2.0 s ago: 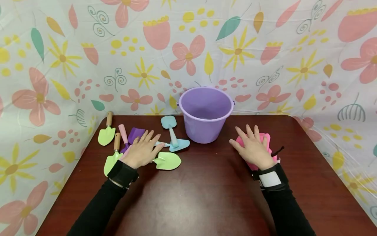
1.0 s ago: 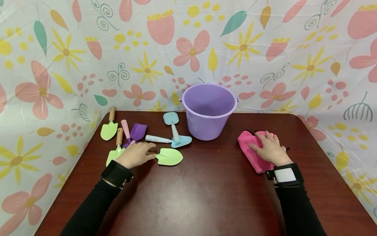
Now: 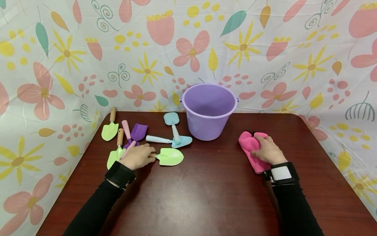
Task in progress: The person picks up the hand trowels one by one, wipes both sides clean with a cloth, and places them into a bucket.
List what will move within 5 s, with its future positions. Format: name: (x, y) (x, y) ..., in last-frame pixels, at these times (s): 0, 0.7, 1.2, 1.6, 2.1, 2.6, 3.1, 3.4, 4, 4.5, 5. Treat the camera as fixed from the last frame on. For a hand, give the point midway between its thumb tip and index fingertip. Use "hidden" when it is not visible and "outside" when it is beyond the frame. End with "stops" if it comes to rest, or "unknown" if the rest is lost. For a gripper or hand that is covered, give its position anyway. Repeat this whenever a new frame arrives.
green trowel with wooden handle: (161, 156) (163, 155) (169, 143) (185, 141) (195, 130) (203, 118) (202, 120) (204, 118) (206, 118) (202, 114) (200, 114)
pink cloth with black trim: (254, 151) (253, 150) (250, 143) (244, 132) (238, 121) (223, 107) (217, 106) (223, 106) (233, 108) (245, 109) (225, 110)
left hand: (160, 158) (161, 157) (168, 151) (184, 147) (198, 134) (209, 123) (210, 122) (211, 123) (211, 123) (206, 121) (205, 120)
right hand: (259, 144) (259, 141) (257, 132) (252, 120) (247, 111) (222, 107) (219, 106) (223, 108) (237, 107) (253, 104) (230, 111)

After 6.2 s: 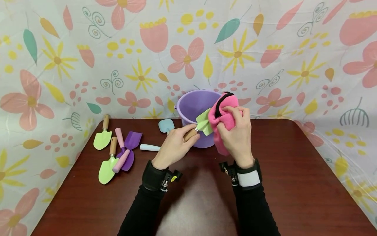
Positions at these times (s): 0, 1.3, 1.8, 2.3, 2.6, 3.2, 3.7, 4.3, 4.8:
green trowel with wooden handle: (200, 127) (192, 120) (193, 119) (198, 122) (200, 122) (202, 122) (209, 129) (208, 132) (205, 133)
pink cloth with black trim: (223, 118) (213, 121) (211, 121) (232, 115) (243, 114) (233, 121) (222, 136) (223, 136) (238, 124)
left hand: (205, 131) (199, 125) (200, 125) (203, 127) (204, 127) (206, 130) (212, 133) (208, 143) (204, 144)
right hand: (228, 116) (218, 120) (216, 120) (236, 110) (251, 107) (254, 104) (237, 108) (240, 107) (255, 105)

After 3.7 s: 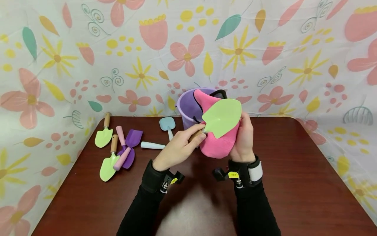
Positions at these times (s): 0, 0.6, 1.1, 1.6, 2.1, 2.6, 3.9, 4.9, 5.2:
green trowel with wooden handle: (209, 127) (208, 131) (206, 132) (205, 133) (204, 132) (209, 135) (209, 136) (199, 125) (199, 124)
pink cloth with black trim: (222, 134) (224, 134) (239, 123) (244, 121) (241, 123) (222, 131) (222, 131) (224, 135) (216, 140)
left hand: (212, 132) (209, 141) (204, 143) (203, 143) (203, 141) (209, 144) (210, 145) (196, 136) (196, 135)
right hand: (237, 107) (240, 105) (256, 103) (265, 103) (258, 104) (235, 110) (237, 111) (233, 112) (224, 113)

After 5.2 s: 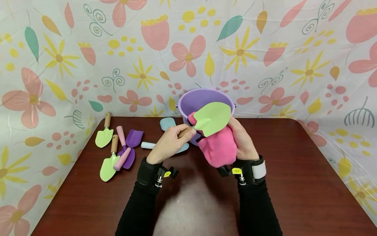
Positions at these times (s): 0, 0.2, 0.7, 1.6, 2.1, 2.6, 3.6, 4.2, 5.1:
green trowel with wooden handle: (200, 125) (200, 125) (198, 125) (195, 126) (189, 111) (194, 104) (195, 117) (192, 115) (187, 112)
pink cloth with black trim: (217, 141) (218, 141) (227, 138) (243, 129) (272, 123) (274, 127) (251, 139) (248, 142) (246, 144)
left hand: (197, 136) (197, 136) (197, 136) (196, 135) (189, 119) (189, 109) (198, 111) (198, 110) (190, 91)
right hand: (225, 114) (226, 115) (235, 112) (261, 110) (288, 101) (285, 107) (257, 123) (254, 127) (255, 128)

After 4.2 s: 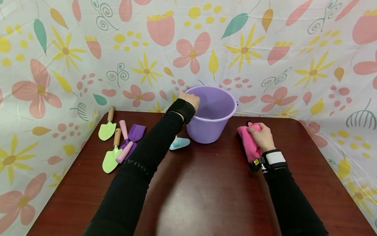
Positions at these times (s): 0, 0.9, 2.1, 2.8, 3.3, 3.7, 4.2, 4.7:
pink cloth with black trim: (250, 141) (247, 142) (237, 141) (232, 144) (248, 135) (257, 127) (252, 121) (225, 126)
light blue square-bladed trowel: (176, 139) (176, 139) (172, 128) (167, 127) (161, 122) (161, 119) (162, 122) (172, 132)
left hand: (201, 107) (193, 88) (177, 130) (174, 130) (169, 125) (166, 124) (164, 129) (173, 137)
right hand: (256, 126) (257, 127) (239, 134) (237, 135) (258, 123) (266, 116) (261, 111) (233, 118)

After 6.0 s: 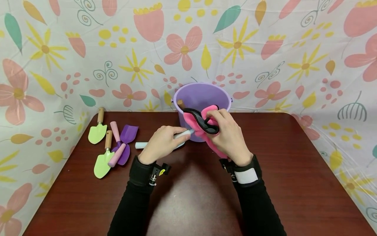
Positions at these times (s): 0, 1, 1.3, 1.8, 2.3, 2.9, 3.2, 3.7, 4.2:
pink cloth with black trim: (205, 127) (224, 121) (213, 121) (207, 123) (217, 121) (231, 119) (220, 122) (208, 126) (218, 123)
left hand: (196, 135) (196, 137) (198, 138) (201, 140) (202, 139) (198, 136) (195, 132) stops
right hand: (212, 124) (233, 115) (221, 118) (216, 121) (225, 116) (241, 112) (228, 117) (216, 123) (227, 117)

